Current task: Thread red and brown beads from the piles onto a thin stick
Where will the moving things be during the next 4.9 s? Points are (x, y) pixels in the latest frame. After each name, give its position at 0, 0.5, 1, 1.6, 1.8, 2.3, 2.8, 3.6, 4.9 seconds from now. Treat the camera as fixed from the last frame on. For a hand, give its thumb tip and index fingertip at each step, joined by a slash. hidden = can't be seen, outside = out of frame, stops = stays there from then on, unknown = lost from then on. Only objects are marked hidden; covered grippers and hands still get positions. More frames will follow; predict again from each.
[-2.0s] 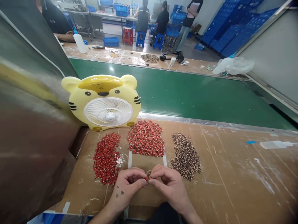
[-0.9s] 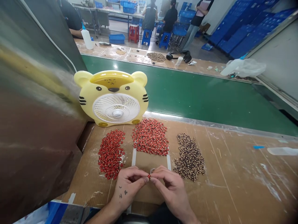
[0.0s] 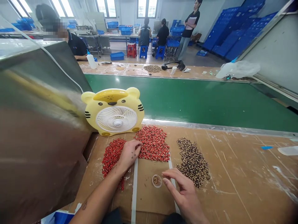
left hand: (139, 146)/(145, 146) (124, 156)/(129, 157) (126, 160)/(128, 165) (144, 174)/(145, 174) (145, 176)/(147, 176) (147, 180)/(148, 176) (149, 178)/(150, 176) (149, 179)/(150, 177) (147, 179)/(146, 177)
right hand: (164, 179)/(162, 178) (162, 177)/(160, 174) (157, 176)/(157, 177) (162, 179)/(162, 185) (161, 180)/(162, 185) (161, 179)/(163, 185) (167, 178)/(165, 182) (164, 180)/(162, 185) (182, 163)/(178, 165)

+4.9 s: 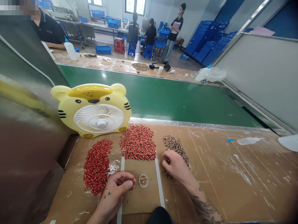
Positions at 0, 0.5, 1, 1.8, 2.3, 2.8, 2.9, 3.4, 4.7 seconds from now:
red bead: (134, 181) (138, 181) (136, 181) (133, 167) hidden hidden hidden hidden hidden
brown bead: hidden (140, 181) (136, 180) (134, 167) hidden hidden hidden hidden hidden
left hand: (134, 181)/(133, 179) (137, 183)/(137, 181) (134, 182)/(137, 180) (130, 167)/(133, 166) (121, 141)/(127, 139) unknown
right hand: (167, 160)/(163, 162) (141, 182)/(142, 183) (138, 182)/(134, 183) (140, 177)/(138, 172) (150, 186)/(146, 187) (151, 176)/(149, 173) (150, 177)/(148, 175) (147, 179)/(146, 182) (147, 178)/(148, 184)

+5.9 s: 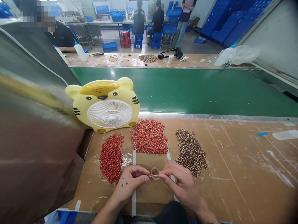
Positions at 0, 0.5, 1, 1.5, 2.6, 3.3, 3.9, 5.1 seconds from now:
thin wooden stick: (155, 176) (159, 172) (156, 173) stops
red bead: (149, 177) (148, 175) (148, 175) (148, 176) (157, 176) (152, 175) (151, 175) hidden
brown bead: hidden hidden hidden hidden (160, 177) (154, 174) (152, 175) hidden
left hand: (150, 178)/(150, 175) (149, 177)/(148, 174) (148, 176)/(148, 174) (148, 177)/(148, 175) (154, 176)/(159, 177) (149, 177)/(154, 176) (149, 177)/(152, 178) (133, 142)/(137, 142)
right hand: (161, 175)/(160, 180) (165, 171)/(165, 177) (182, 155)/(179, 156) (180, 156)/(178, 160) (160, 178)/(161, 178) (154, 176)/(152, 177) (154, 177)/(151, 178) (164, 166)/(162, 165)

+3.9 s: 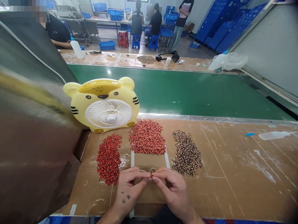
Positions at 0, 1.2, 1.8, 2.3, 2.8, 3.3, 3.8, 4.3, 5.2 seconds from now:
left hand: (149, 178)/(152, 179) (131, 143)/(136, 142) (120, 161)/(125, 161) (122, 162)/(124, 165) unknown
right hand: (154, 178)/(151, 179) (163, 166)/(160, 166) (157, 167)/(155, 164) (155, 167)/(155, 167) (158, 172)/(158, 178) (157, 172)/(160, 178) (165, 172)/(163, 177) (161, 173)/(158, 178) (162, 174)/(159, 179)

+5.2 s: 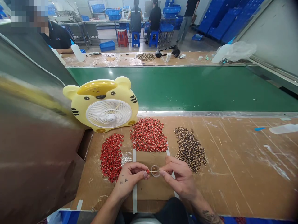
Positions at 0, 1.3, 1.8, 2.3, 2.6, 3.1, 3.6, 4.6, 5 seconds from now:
red bead: (148, 172) (146, 172) (147, 172) (146, 171) (147, 171) (157, 168) (155, 167) hidden hidden
brown bead: hidden hidden hidden hidden (174, 144) (160, 168) (156, 167) hidden hidden
left hand: (150, 172)/(149, 171) (146, 172)/(146, 170) (147, 172)/(147, 171) (147, 173)/(147, 171) (148, 172)/(148, 170) (158, 170)/(158, 168) (155, 168)/(157, 167) (130, 138)/(134, 137) (128, 131)/(133, 128)
right hand: (162, 171)/(160, 176) (182, 149)/(182, 155) (179, 149)/(177, 151) (170, 144)/(167, 146) (176, 146)/(173, 147) (160, 167)/(161, 171) (157, 168)/(155, 172) (162, 161)/(161, 158) (163, 164)/(162, 166)

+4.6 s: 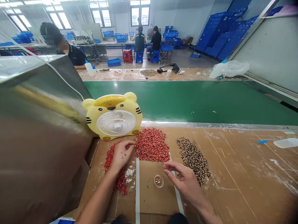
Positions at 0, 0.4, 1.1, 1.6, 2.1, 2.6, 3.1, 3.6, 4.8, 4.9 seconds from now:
red bead: hidden hidden hidden hidden hidden hidden hidden (145, 179) (150, 181) (151, 181)
left hand: (134, 147)/(138, 145) (132, 140)/(137, 137) (125, 154)/(126, 157) (123, 155)/(126, 160) (127, 156)/(130, 159) (132, 158)/(136, 159) (134, 158)/(137, 160) (143, 182)/(143, 175) (151, 181)/(150, 179) (151, 181)/(150, 179)
right hand: (165, 170)/(163, 167) (166, 174)/(165, 175) (160, 178)/(161, 183) (162, 176)/(162, 178) (159, 176)/(160, 180) (158, 175)/(157, 176) (162, 181)/(162, 185) (161, 179)/(164, 186) (163, 180)/(162, 186) (163, 181)/(161, 186)

